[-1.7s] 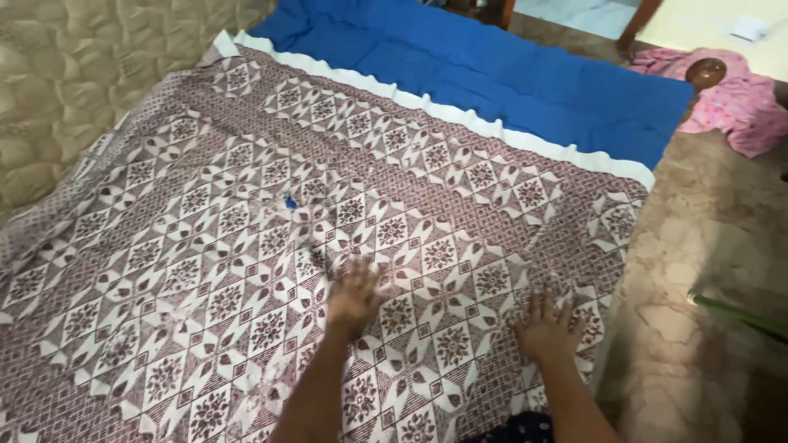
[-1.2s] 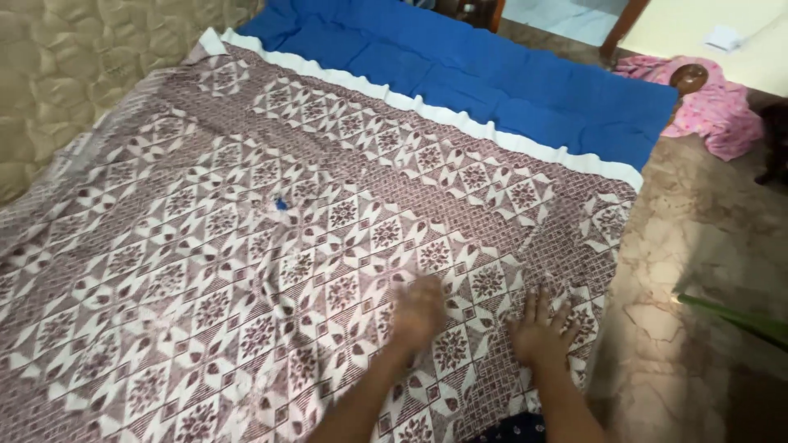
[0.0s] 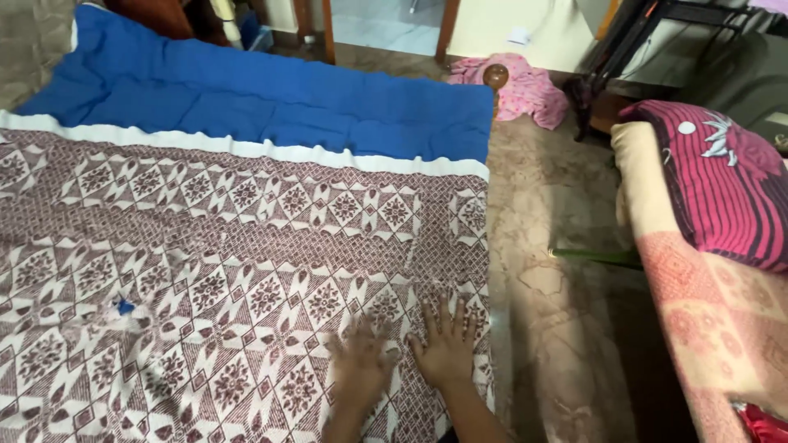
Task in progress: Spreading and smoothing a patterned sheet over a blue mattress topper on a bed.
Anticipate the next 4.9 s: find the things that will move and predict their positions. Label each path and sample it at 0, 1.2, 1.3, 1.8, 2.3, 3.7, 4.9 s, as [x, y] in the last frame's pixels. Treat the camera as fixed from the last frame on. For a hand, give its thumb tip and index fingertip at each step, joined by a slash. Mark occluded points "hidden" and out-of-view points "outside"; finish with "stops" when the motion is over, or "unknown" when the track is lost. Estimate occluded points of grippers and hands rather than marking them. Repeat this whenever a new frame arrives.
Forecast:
maroon and white patterned sheet: [185, 345] [192, 344] [190, 348] [150, 395] [152, 399] [102, 439] outside
left hand: [393, 349]/[383, 320] [282, 415]/[272, 382] [278, 420]/[269, 387] [294, 418]/[281, 384] [298, 410]/[285, 374] outside [137, 429]/[116, 402]
right hand: [410, 330]/[426, 296] [326, 418]/[318, 373] [315, 425]/[311, 377] [320, 401]/[321, 357] outside/[401, 417] outside/[420, 431] outside

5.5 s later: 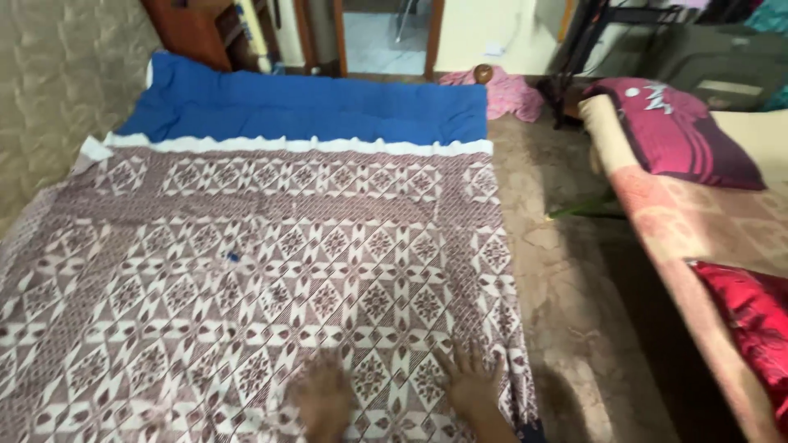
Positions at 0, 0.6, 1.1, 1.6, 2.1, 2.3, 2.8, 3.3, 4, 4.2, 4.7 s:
maroon and white patterned sheet: [246, 326] [271, 298] [318, 310] [331, 312] [321, 329] [318, 329] [319, 328] [320, 323] [316, 317] [310, 322] [313, 325]
left hand: [348, 376]/[341, 367] [451, 360]/[435, 330] [462, 353]/[444, 325] [458, 348]/[440, 321] [466, 345]/[450, 316] [486, 341]/[469, 327] [490, 337]/[476, 324] [483, 325]/[470, 332] [493, 328]/[476, 311] [490, 328]/[474, 310] [480, 329]/[465, 313]
right hand: [437, 378]/[436, 349] [478, 374]/[477, 337] [472, 370]/[470, 333] [490, 372]/[484, 335] [527, 429]/[536, 404] [532, 431]/[546, 397] [539, 409]/[555, 378] [521, 384]/[524, 354] [527, 336]/[481, 346] [506, 341]/[478, 358] [507, 360]/[470, 376]

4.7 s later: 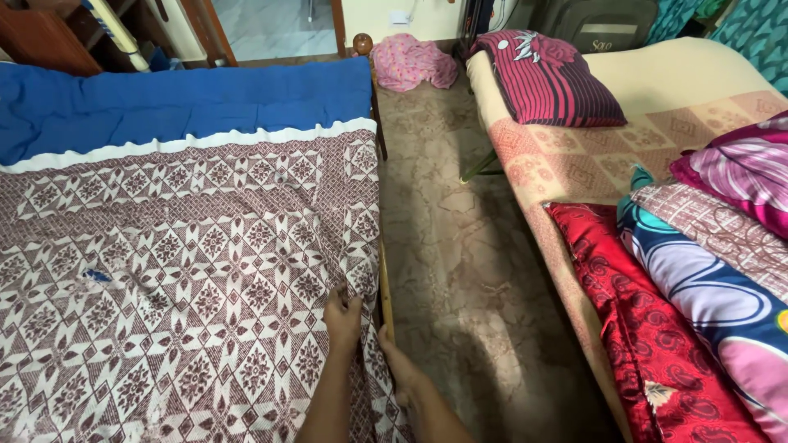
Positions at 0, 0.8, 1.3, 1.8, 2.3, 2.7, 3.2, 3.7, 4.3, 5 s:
maroon and white patterned sheet: [166, 330] [153, 344] [159, 338] [176, 312] [224, 265] [190, 291] [183, 297] [177, 305] [128, 354] [107, 397]
left hand: [359, 301]/[347, 288] [385, 333]/[347, 305] [380, 320]/[349, 291] [368, 252]/[370, 241] [364, 221]/[348, 224] [355, 201]/[343, 203] [352, 188]/[345, 196] [346, 257]/[344, 246] [335, 290]/[327, 275] [197, 422]/[189, 408]
right hand: [380, 327]/[357, 349] [370, 394]/[370, 376] [378, 411]/[379, 411] [375, 348]/[389, 347] [371, 314]/[384, 314] [372, 264]/[379, 252] [339, 281]/[351, 267] [366, 279]/[373, 260] [347, 322]/[346, 304] [301, 407]/[297, 357]

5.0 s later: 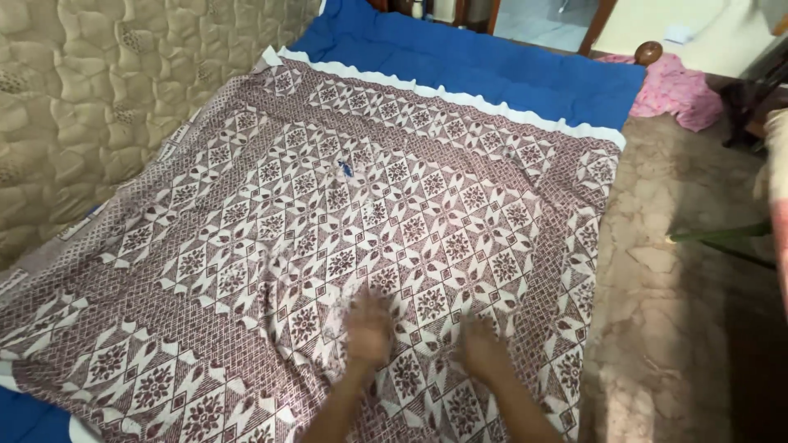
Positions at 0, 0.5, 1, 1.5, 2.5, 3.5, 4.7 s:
maroon and white patterned sheet: [332, 258] [330, 259] [331, 260] [332, 258] [340, 243] [352, 232] [390, 216]
left hand: [375, 315]/[371, 300] [316, 319]/[303, 296] [431, 361]/[439, 346] [365, 309]/[355, 293] [420, 285]/[420, 270] [376, 238]/[374, 218] [433, 216]/[432, 200]
right hand: [458, 355]/[470, 312] [457, 402]/[463, 330] [455, 398]/[476, 327] [453, 400]/[477, 327] [477, 363]/[499, 335] [491, 329]/[521, 276] [487, 319]/[514, 273]

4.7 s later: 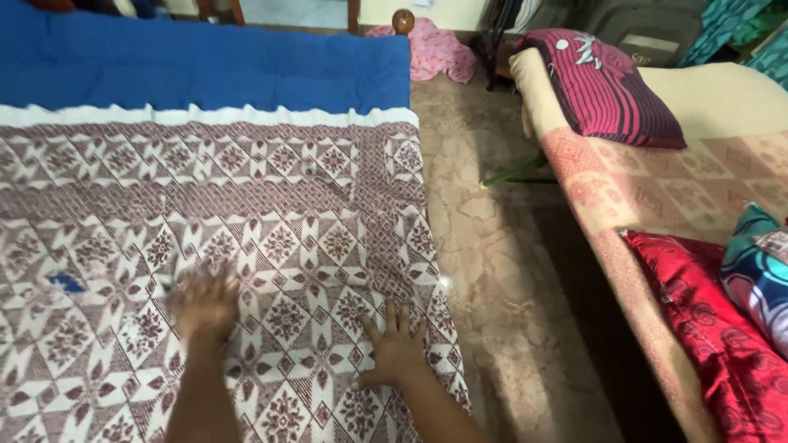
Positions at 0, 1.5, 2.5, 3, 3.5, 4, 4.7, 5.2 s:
maroon and white patterned sheet: [166, 326] outside outside outside outside outside outside [89, 420]
left hand: [239, 286]/[230, 264] outside outside outside outside outside outside [257, 415]/[254, 391]
right hand: [354, 390]/[363, 312] outside outside outside outside outside/[299, 437] outside/[344, 423] [369, 412]/[379, 362]

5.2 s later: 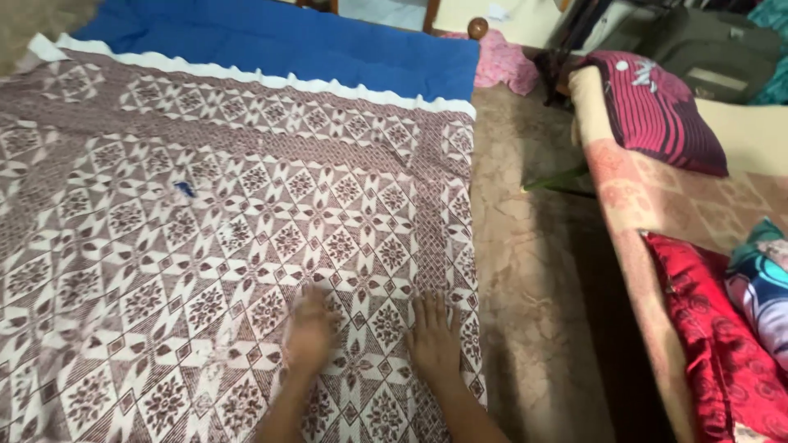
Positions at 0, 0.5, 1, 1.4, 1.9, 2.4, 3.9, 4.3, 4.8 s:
maroon and white patterned sheet: [209, 277] [222, 267] [234, 242] [319, 204] [329, 206] [313, 203] [196, 274] [194, 275] [186, 303]
left hand: [317, 312]/[315, 297] [341, 274]/[339, 262] [429, 274]/[428, 262] [457, 196]/[450, 182] [449, 184]/[431, 169] [437, 239]/[435, 220] [186, 273]/[162, 257] [348, 371]/[331, 335] [337, 387]/[326, 344]
right hand: [404, 328]/[419, 293] [418, 307]/[430, 275] [416, 304]/[432, 275] [419, 307]/[427, 280] [417, 314]/[425, 281] [421, 308]/[435, 272] [365, 265]/[374, 234] [365, 263]/[380, 230] [326, 402]/[331, 357]

